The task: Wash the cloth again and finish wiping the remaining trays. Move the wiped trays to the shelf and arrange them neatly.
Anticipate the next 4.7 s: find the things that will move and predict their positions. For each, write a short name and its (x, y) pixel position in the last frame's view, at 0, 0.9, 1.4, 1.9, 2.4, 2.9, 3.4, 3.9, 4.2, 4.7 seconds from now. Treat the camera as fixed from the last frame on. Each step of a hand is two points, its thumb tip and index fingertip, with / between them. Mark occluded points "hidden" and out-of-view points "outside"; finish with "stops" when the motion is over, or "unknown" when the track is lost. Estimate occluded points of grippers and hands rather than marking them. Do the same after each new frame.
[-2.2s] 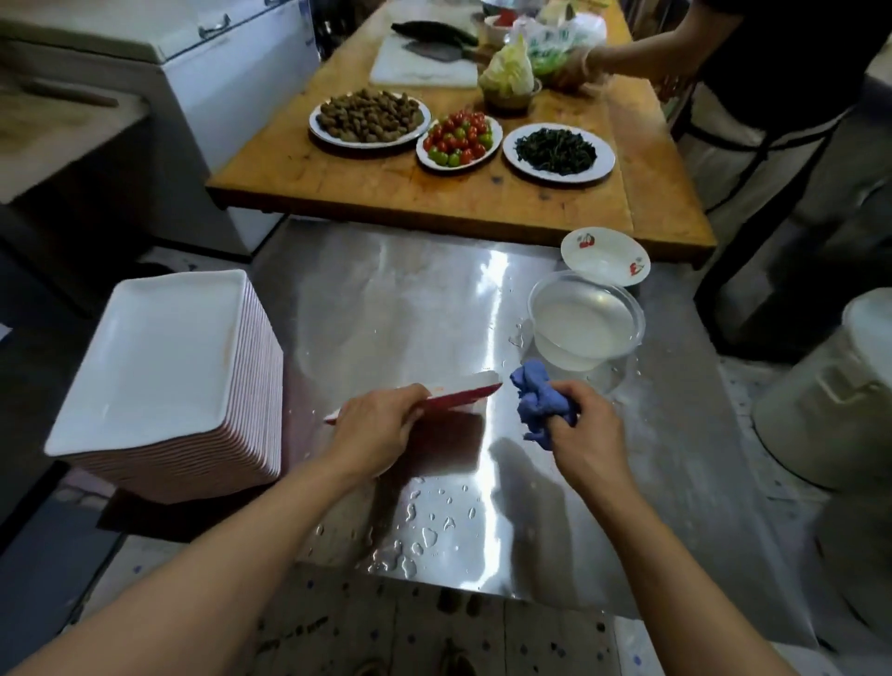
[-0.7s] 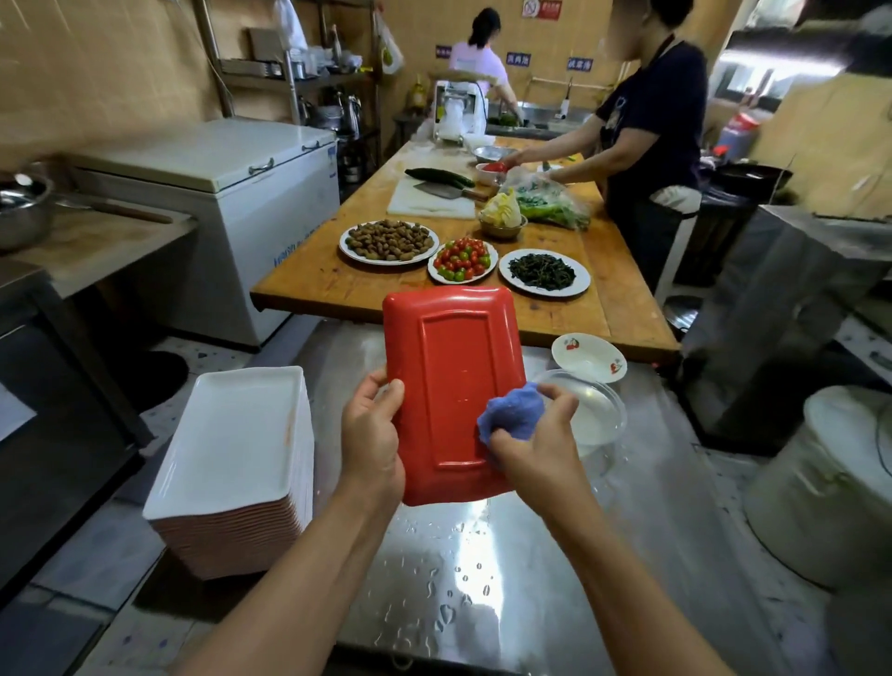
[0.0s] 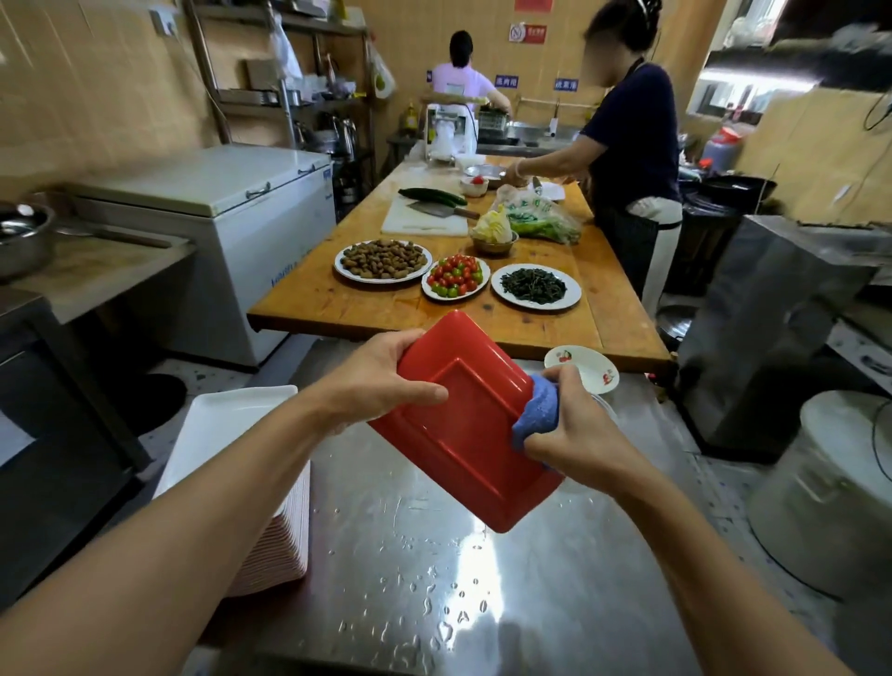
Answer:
blue cloth: (538, 411) (507, 407) (423, 448) (442, 416) (524, 467) (545, 579) stops
red and white rectangular tray: (467, 418) (423, 398) (452, 408) (398, 432) (416, 449) (440, 472) (425, 443) (328, 397) (244, 437) (198, 453)
left hand: (452, 394)/(457, 351) (380, 380)/(376, 370) (396, 397)/(411, 395) (352, 414)/(358, 403) (352, 433)/(361, 421) (405, 455)/(408, 440) (395, 430)/(399, 414) (327, 420)/(324, 406) (252, 481)/(260, 475) (194, 520)/(195, 516)
right hand: (516, 440)/(530, 379) (502, 423)/(499, 364) (420, 470)/(419, 420) (444, 427)/(441, 377) (521, 453)/(511, 451) (549, 594)/(549, 556) (496, 501)/(506, 454) (400, 362)/(386, 378) (307, 417)/(309, 417) (271, 465)/(257, 465)

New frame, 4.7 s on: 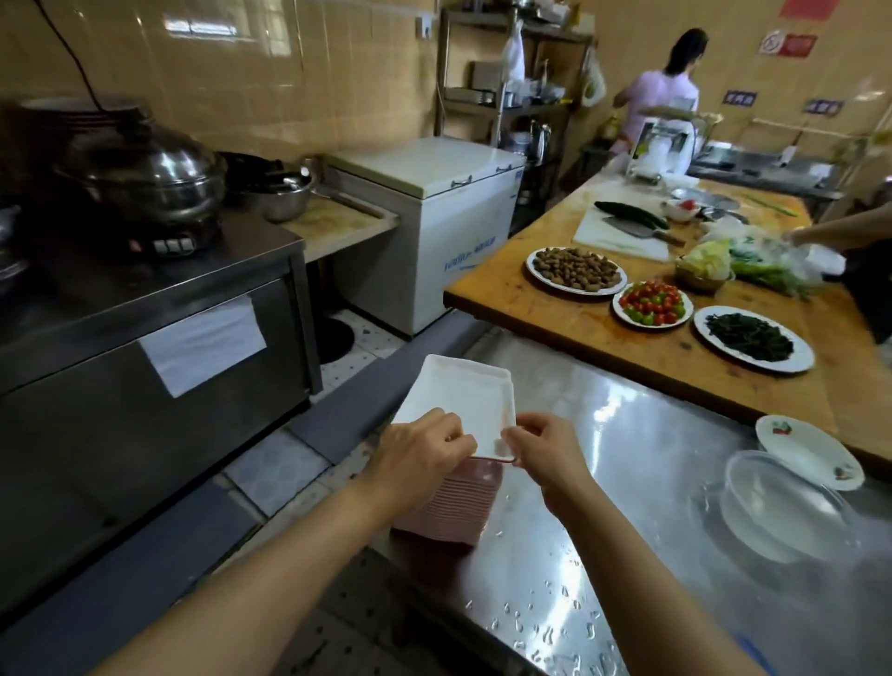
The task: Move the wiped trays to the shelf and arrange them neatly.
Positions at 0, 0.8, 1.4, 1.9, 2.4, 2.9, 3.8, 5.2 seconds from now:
red and white rectangular tray: (457, 407) (457, 418) (460, 414) (454, 412) (453, 412) (440, 421) (433, 370) (236, 178)
stack of red and white trays: (454, 453) (454, 453) (454, 453) (457, 435) (457, 433) (447, 439) (438, 390) (269, 203)
left hand: (446, 462)/(453, 460) (458, 477)/(460, 453) (422, 433)/(412, 382) (404, 398)/(437, 415) (417, 403)/(443, 414) (409, 421)/(428, 428) (395, 394)/(406, 367) (200, 197)/(213, 161)
right hand: (508, 439)/(496, 434) (506, 446)/(505, 424) (496, 440)/(507, 419) (485, 420)/(478, 420) (481, 421)/(470, 419) (458, 444)/(458, 426) (462, 424)/(457, 366) (251, 216)/(264, 164)

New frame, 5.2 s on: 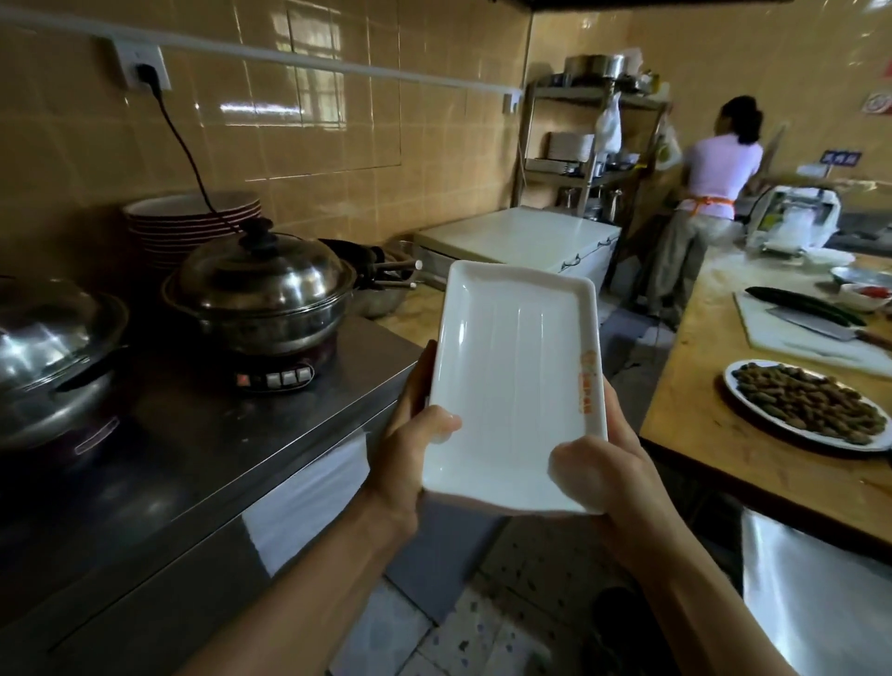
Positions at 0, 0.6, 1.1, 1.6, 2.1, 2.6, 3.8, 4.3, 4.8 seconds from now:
red and white rectangular tray: (516, 383) (541, 244) (565, 205) (612, 196) (631, 189) (642, 176) (661, 166) stops
stack of red and white trays: (516, 390) (541, 249) (565, 208) (612, 199) (631, 192) (642, 179) (661, 168) stops
left hand: (457, 423)/(465, 347) (512, 258)/(512, 234) (541, 217)/(547, 194) (594, 203)/(596, 186) (616, 195)/(617, 183) (628, 181)/(630, 171) (650, 170)/(652, 161) (657, 167)/(657, 157) (657, 163)/(654, 156)
right hand: (555, 462)/(557, 355) (557, 281)/(565, 229) (574, 231)/(586, 190) (619, 219)/(628, 186) (636, 206)/(646, 180) (646, 189)/(656, 169) (666, 174)/(671, 162) (672, 171)/(674, 157) (670, 168)/(669, 156)

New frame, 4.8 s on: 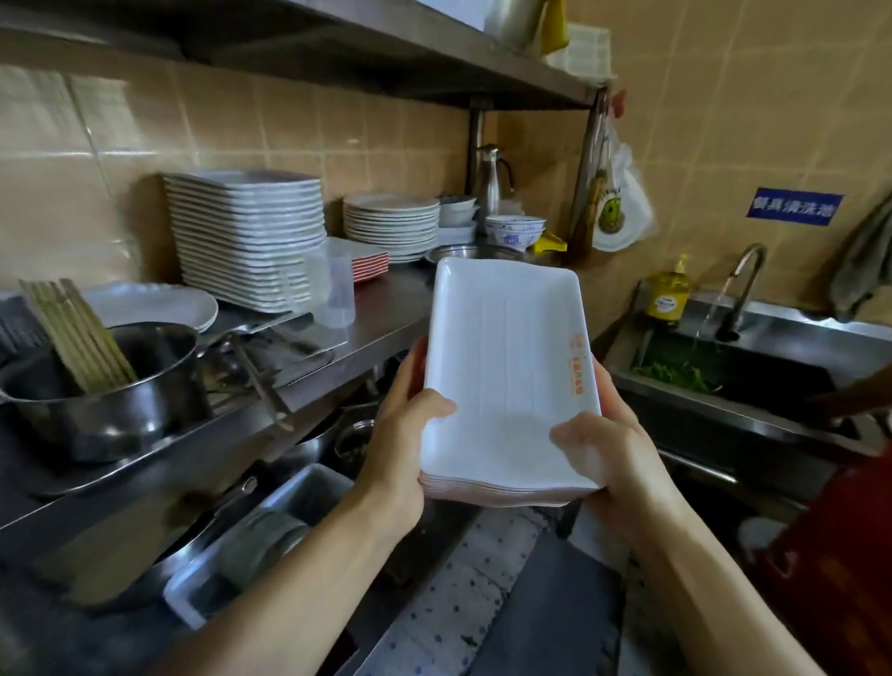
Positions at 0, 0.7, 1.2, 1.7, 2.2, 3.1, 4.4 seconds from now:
red and white rectangular tray: (510, 374) (442, 247) (400, 214) (373, 209) (374, 210) (373, 204) (354, 203)
stack of red and white trays: (510, 383) (444, 258) (407, 228) (382, 226) (383, 228) (381, 222) (363, 226)
left hand: (457, 408)/(454, 336) (421, 265)/(411, 234) (395, 227)/(371, 213) (365, 223)/(353, 217) (366, 222)/(362, 223) (391, 250)/(368, 204) (361, 243)/(346, 213)
right hand: (554, 442)/(552, 339) (472, 274)/(456, 236) (427, 229)/(406, 209) (402, 220)/(376, 211) (395, 205)/(381, 207) (396, 256)/(392, 208) (371, 249)/(362, 213)

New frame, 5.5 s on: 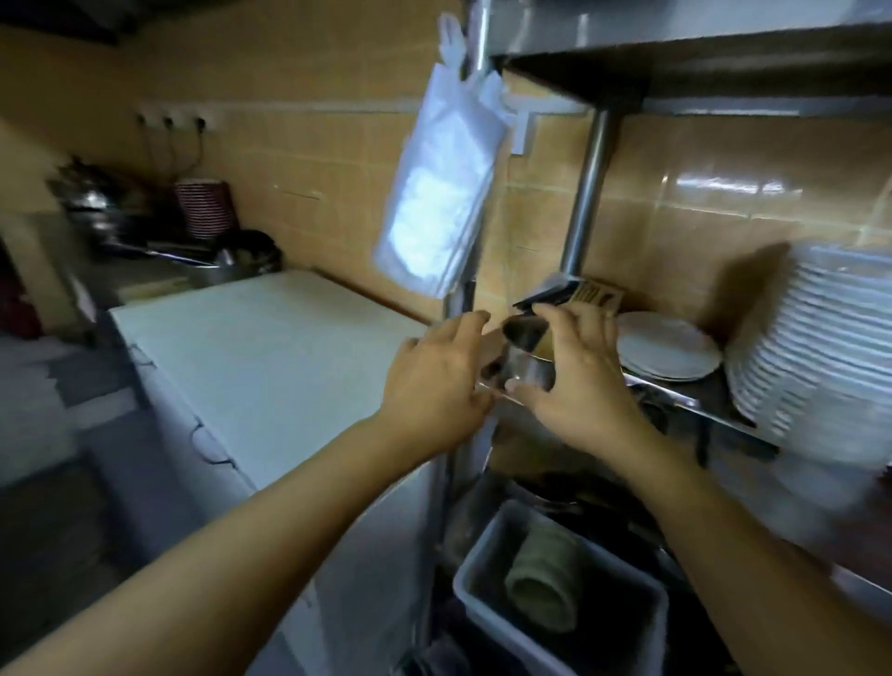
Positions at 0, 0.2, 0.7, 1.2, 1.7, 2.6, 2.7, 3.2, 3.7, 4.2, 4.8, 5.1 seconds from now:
left hand: (501, 384)/(489, 311) (347, 379)/(324, 304) (129, 366)/(85, 304) outside outside outside outside outside outside outside outside outside
right hand: (502, 382)/(530, 304) (359, 372)/(383, 296) (144, 353)/(157, 285) (18, 335)/(25, 274) outside outside outside outside outside outside outside outside

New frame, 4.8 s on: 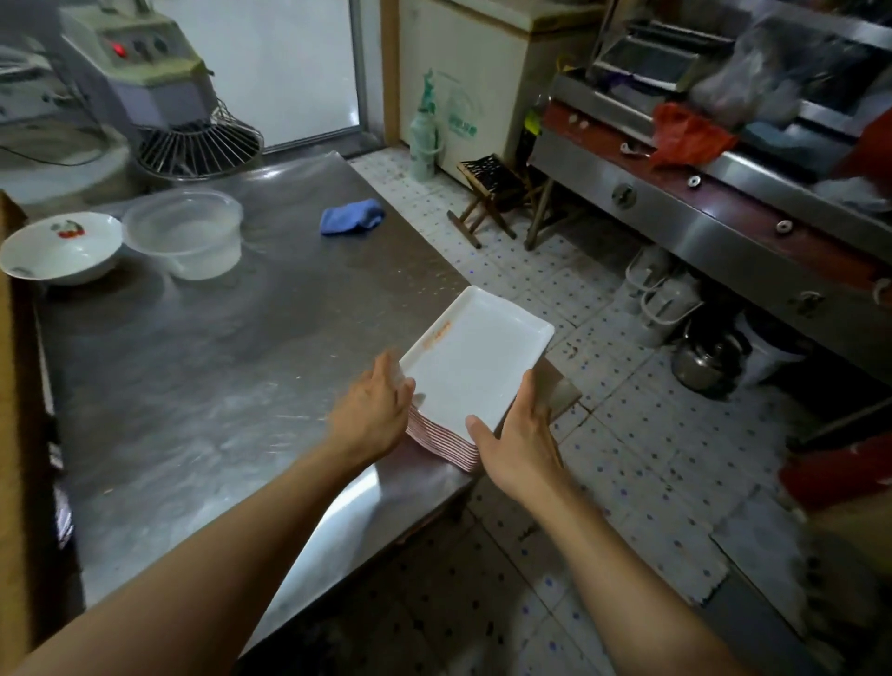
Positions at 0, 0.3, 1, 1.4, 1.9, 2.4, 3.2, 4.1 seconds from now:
stack of red and white trays: (472, 374) (472, 376) (474, 387) (474, 389) (444, 344) (241, 303) hidden hidden
left hand: (409, 377)/(396, 358) (418, 403)/(404, 390) (455, 414)/(441, 384) (449, 425)/(443, 381) (389, 412)/(389, 339) (118, 436)/(32, 309) unknown
right hand: (469, 413)/(533, 363) (496, 429)/(532, 361) (501, 396)/(500, 377) (501, 409)/(495, 379) (475, 389)/(472, 333) (297, 373)/(284, 302) unknown

